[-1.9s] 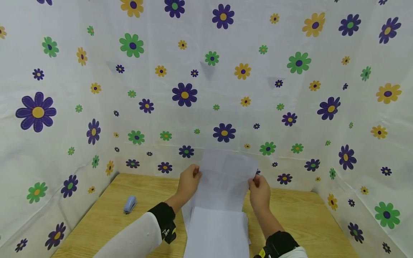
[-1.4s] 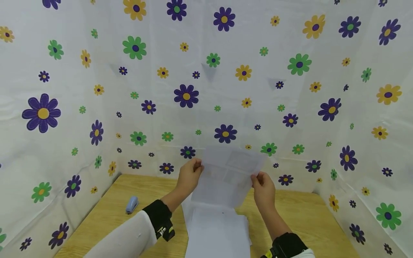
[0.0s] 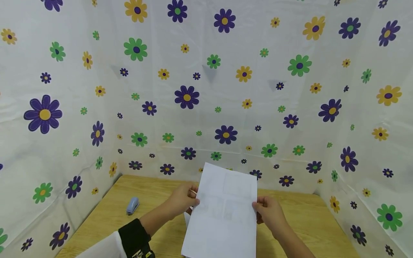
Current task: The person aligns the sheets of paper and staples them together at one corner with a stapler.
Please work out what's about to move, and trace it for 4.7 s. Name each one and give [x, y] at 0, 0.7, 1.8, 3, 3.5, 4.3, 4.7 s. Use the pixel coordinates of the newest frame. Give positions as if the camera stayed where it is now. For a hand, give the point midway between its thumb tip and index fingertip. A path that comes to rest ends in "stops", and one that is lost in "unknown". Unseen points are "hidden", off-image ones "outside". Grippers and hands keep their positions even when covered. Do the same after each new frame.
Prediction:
white sheet with faint print: [225, 209] [224, 226] [222, 235] [219, 241] stops
left hand: [195, 193] [192, 213] [189, 230] [184, 234] [184, 232] [183, 226] [180, 215]
right hand: [244, 198] [243, 214] [241, 232] [239, 236] [239, 235] [239, 227] [236, 206]

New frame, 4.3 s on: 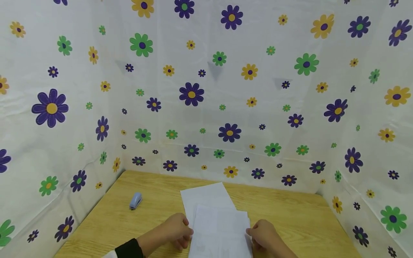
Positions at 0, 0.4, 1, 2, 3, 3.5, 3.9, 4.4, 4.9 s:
white sheet with two black lines: [206, 198] [206, 198] [206, 198] [211, 199] [213, 198] [214, 194] [214, 192] [215, 190] [216, 189]
left hand: [185, 223] [183, 211] [182, 203] [179, 198] [189, 203] [186, 196] [186, 193] [185, 189] [185, 177]
right hand: [241, 225] [238, 204] [227, 191] [228, 198] [226, 197] [226, 196] [226, 191] [227, 182] [229, 175]

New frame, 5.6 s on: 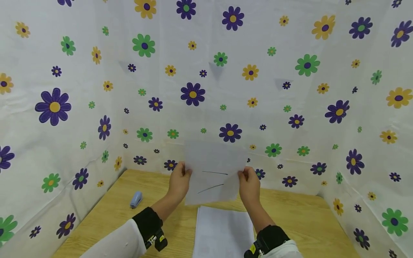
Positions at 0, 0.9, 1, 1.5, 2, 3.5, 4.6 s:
white sheet with two black lines: [215, 176] [222, 188] [222, 194] [223, 204] [224, 216] [225, 237] [224, 238]
left hand: [186, 165] [190, 171] [191, 176] [192, 185] [193, 197] [193, 225] [192, 217]
right hand: [231, 168] [239, 178] [240, 184] [241, 194] [242, 205] [245, 232] [247, 226]

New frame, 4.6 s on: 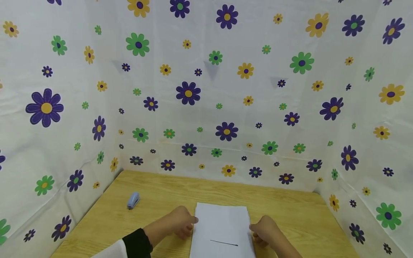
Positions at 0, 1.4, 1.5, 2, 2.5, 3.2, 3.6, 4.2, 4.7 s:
white sheet with two black lines: [222, 237] [222, 234] [221, 233] [221, 231] [220, 229] [219, 228] [217, 219] [218, 204] [223, 184]
stack of white paper: [222, 238] [222, 235] [221, 235] [219, 235] [219, 235] [217, 234] [214, 224] [212, 210] [214, 188]
left hand: [189, 216] [191, 207] [191, 207] [191, 209] [195, 213] [197, 214] [195, 200] [192, 180] [195, 169]
right hand: [244, 224] [240, 223] [240, 221] [238, 222] [238, 224] [237, 224] [233, 217] [235, 196] [239, 184]

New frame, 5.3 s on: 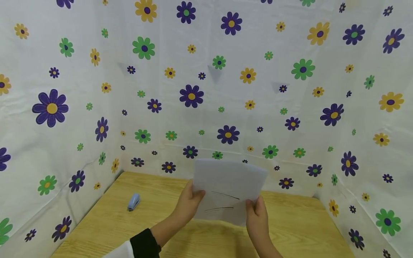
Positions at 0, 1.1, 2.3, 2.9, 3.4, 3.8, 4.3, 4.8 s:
white sheet with two black lines: [226, 193] [224, 198] [224, 195] [219, 219] [218, 224] stops
stack of white paper: [226, 193] [224, 198] [224, 195] [219, 219] [218, 224] stops
left hand: [198, 182] [194, 198] [190, 201] [188, 220] [187, 225] stops
right hand: [239, 191] [235, 205] [238, 208] [235, 224] [234, 231] [235, 233] [227, 222] [206, 246]

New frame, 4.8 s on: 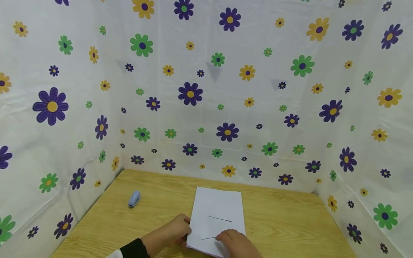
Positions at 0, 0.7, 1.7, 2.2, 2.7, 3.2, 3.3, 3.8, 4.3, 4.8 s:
small light blue stapler: [134, 199] [134, 199] hidden hidden [175, 216] [182, 228] [182, 228] [183, 231] [183, 228] [187, 233]
left hand: [186, 222] [184, 222] [137, 189] [148, 196] [169, 211] [177, 222] [178, 223] [179, 225] [179, 222] [182, 229]
right hand: [207, 243] [207, 243] [208, 246] [207, 246] [206, 242] [200, 241] [199, 244] [198, 248] stops

